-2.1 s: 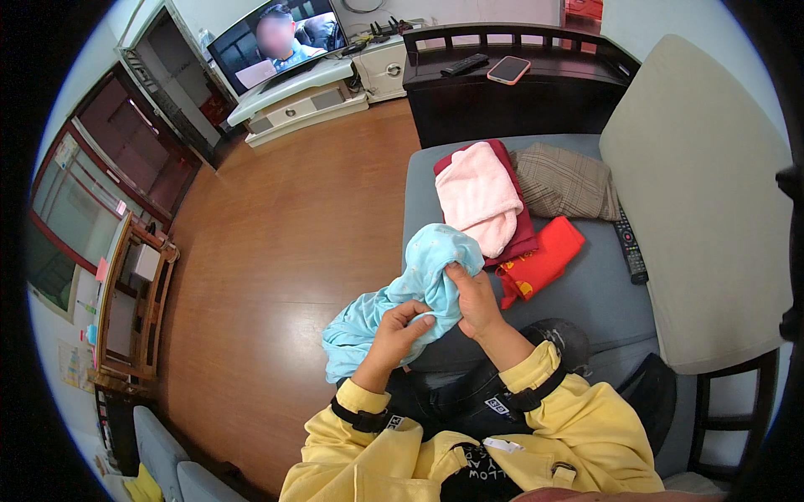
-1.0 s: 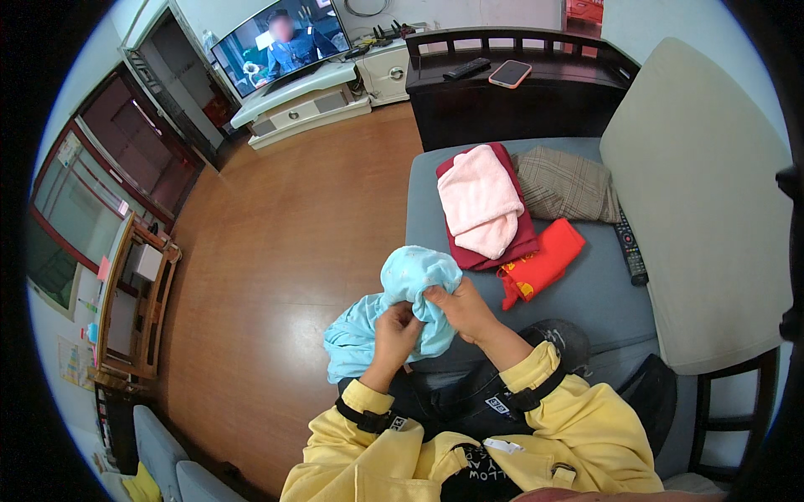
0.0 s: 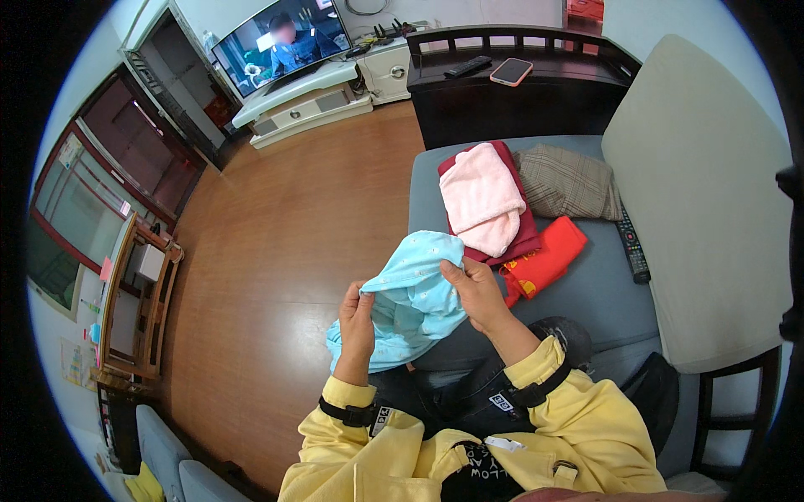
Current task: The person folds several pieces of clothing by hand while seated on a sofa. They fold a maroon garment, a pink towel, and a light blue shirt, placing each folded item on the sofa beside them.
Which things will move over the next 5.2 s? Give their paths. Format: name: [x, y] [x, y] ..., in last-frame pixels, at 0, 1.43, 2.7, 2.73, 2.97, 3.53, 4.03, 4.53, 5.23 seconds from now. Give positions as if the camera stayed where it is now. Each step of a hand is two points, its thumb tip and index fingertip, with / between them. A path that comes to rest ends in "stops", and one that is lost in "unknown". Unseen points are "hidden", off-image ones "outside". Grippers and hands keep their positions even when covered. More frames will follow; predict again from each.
light blue patterned shirt: [404, 301] [343, 306] [347, 272] [346, 273] [333, 291] outside [443, 443] [455, 415] [432, 500]
left hand: [371, 287]/[379, 287] [244, 273]/[247, 264] [220, 266]/[236, 257] [219, 262]/[234, 255] [205, 264]/[220, 258] [225, 389]/[233, 371] [385, 459]/[377, 448] [397, 469]/[394, 462] [235, 458]/[239, 458]
right hand: [443, 262]/[431, 265] [460, 266]/[451, 256] [517, 134]/[501, 128] [521, 128]/[505, 123] [538, 122]/[517, 107] unknown

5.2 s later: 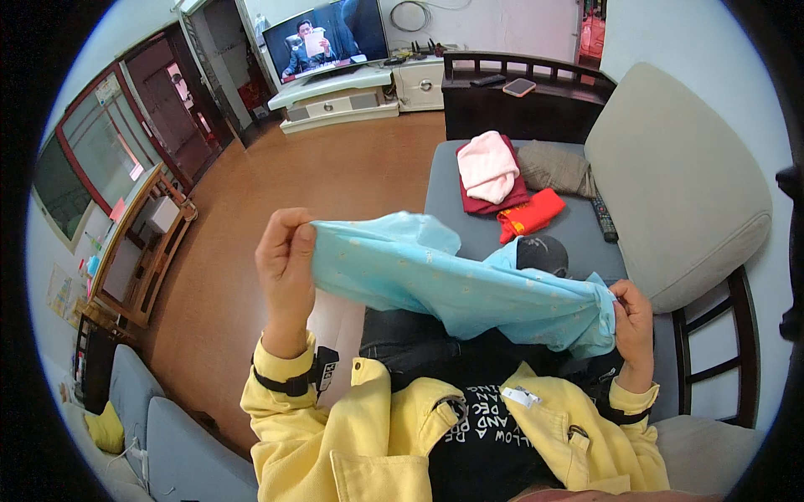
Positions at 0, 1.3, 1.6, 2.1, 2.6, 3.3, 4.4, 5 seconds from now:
light blue patterned shirt: [459, 286] [426, 282] [434, 263] [447, 327] [443, 316] [445, 276] [459, 247] [431, 198]
left hand: [311, 222]/[312, 224] [288, 236]/[301, 244] [344, 221]/[363, 223] [446, 288]/[438, 255] [439, 296]/[449, 268] [414, 251]/[417, 208] [524, 298]/[519, 283] [307, 222]/[311, 213]
right hand: [608, 298]/[607, 303] [560, 183]/[558, 189] [506, 202]/[501, 200] [442, 285]/[417, 266] [457, 285]/[419, 260] [438, 232]/[439, 218] [409, 158]/[412, 142] [607, 64]/[599, 44]

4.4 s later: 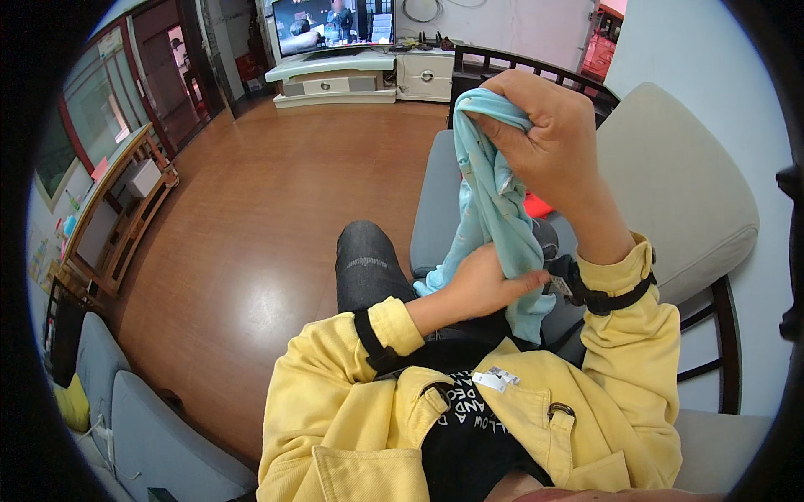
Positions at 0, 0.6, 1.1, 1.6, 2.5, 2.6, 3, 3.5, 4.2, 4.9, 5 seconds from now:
light blue patterned shirt: [492, 213] [486, 155] [494, 286] [497, 319] [406, 270] [404, 355] [383, 411] [414, 86] [409, 374] [466, 369] [467, 377]
left hand: [539, 275]/[531, 263] [327, 175]/[333, 165] [368, 333]/[362, 335] [331, 318]/[334, 308] [99, 247]/[95, 233] [85, 249]/[78, 233] [125, 263]/[115, 250] [112, 97]/[104, 99] [126, 245]/[107, 229] [552, 317]/[543, 292] [554, 334]/[540, 312]
right hand: [475, 111]/[479, 98] [654, 73]/[649, 56] [662, 203]/[671, 187] [643, 322]/[655, 298] [701, 310]/[715, 284] [728, 340]/[737, 325] [709, 342]/[702, 317] outside [553, 420]/[525, 429] [486, 448]/[431, 412] [503, 432]/[463, 398]

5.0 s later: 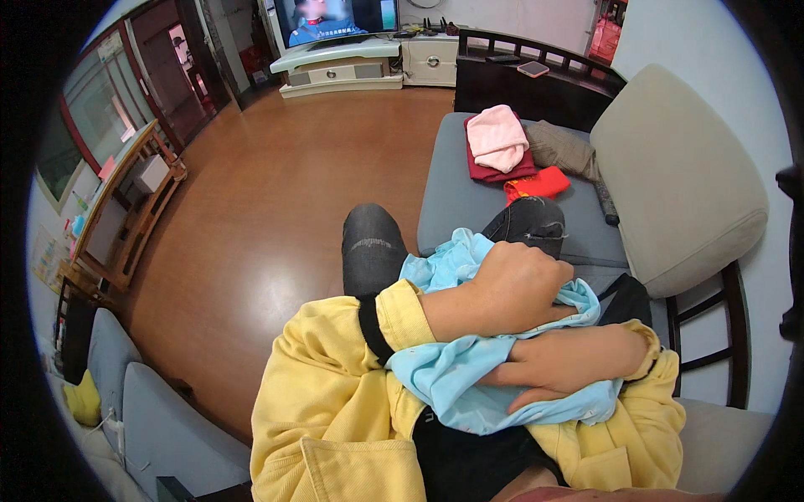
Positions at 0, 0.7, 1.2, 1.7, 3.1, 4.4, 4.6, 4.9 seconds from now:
light blue patterned shirt: [471, 358] [526, 382] [509, 392] [470, 325] [443, 291] [485, 326] [473, 315] [460, 311]
left hand: [562, 314]/[547, 290] [503, 367]/[527, 356] [511, 390]/[553, 359] [450, 365]/[481, 345] [325, 243]/[415, 247] [454, 372]/[487, 290] [452, 365]/[483, 283] [430, 347]/[464, 302]
right hand: [508, 416]/[467, 379] [618, 411]/[586, 394] [586, 303]/[572, 283] [591, 341]/[533, 269] [510, 294]/[493, 272] [514, 366]/[492, 333] [507, 335]/[491, 316] [502, 301]/[493, 286]

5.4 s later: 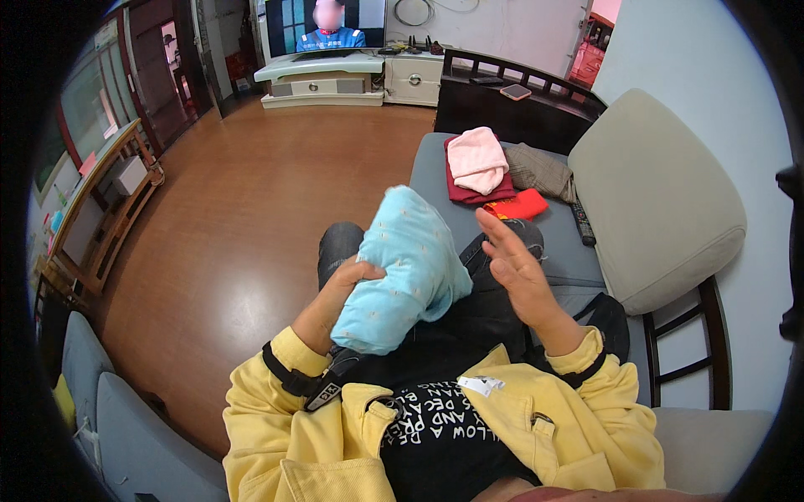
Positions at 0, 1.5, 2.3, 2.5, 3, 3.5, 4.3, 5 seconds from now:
light blue patterned shirt: [404, 270] [489, 271] [471, 264] [457, 265] [455, 273] [469, 265] [473, 275] [476, 264]
left hand: [384, 272]/[410, 255] [475, 281]/[495, 257] [466, 295]/[450, 226] [476, 287]/[452, 224] [432, 245]/[456, 244] [437, 244]/[449, 237] [466, 272]/[479, 273] [474, 280]/[477, 260]
right hand: [496, 263]/[485, 219] [493, 297]/[449, 281] [512, 241]/[472, 224] [503, 254]/[482, 210] [502, 232]/[447, 234] [530, 238]/[482, 224] [505, 225]/[480, 224] [489, 234]/[507, 193]

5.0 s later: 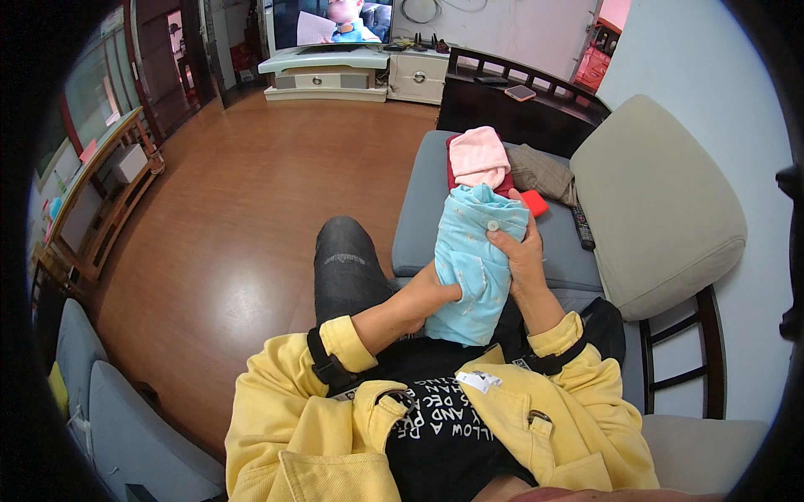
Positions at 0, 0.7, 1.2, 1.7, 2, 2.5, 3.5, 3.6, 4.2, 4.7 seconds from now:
light blue patterned shirt: [475, 264] [473, 268] [435, 235] [435, 257] [454, 267] [463, 267] [570, 260] [569, 258] stops
left hand: [473, 280]/[476, 259] [475, 283]/[476, 267] [438, 253]/[429, 230] [411, 230]/[420, 216] [425, 237]/[435, 221] [409, 221]/[436, 223] [367, 262]/[374, 258] stops
right hand: [490, 234]/[509, 193] [498, 222]/[494, 202] [451, 280]/[445, 250] [468, 306]/[454, 272] [488, 317]/[469, 283] [473, 282]/[461, 262] [569, 261]/[568, 268] [568, 259]/[563, 262] [575, 258]/[579, 259] [564, 217]/[571, 203]

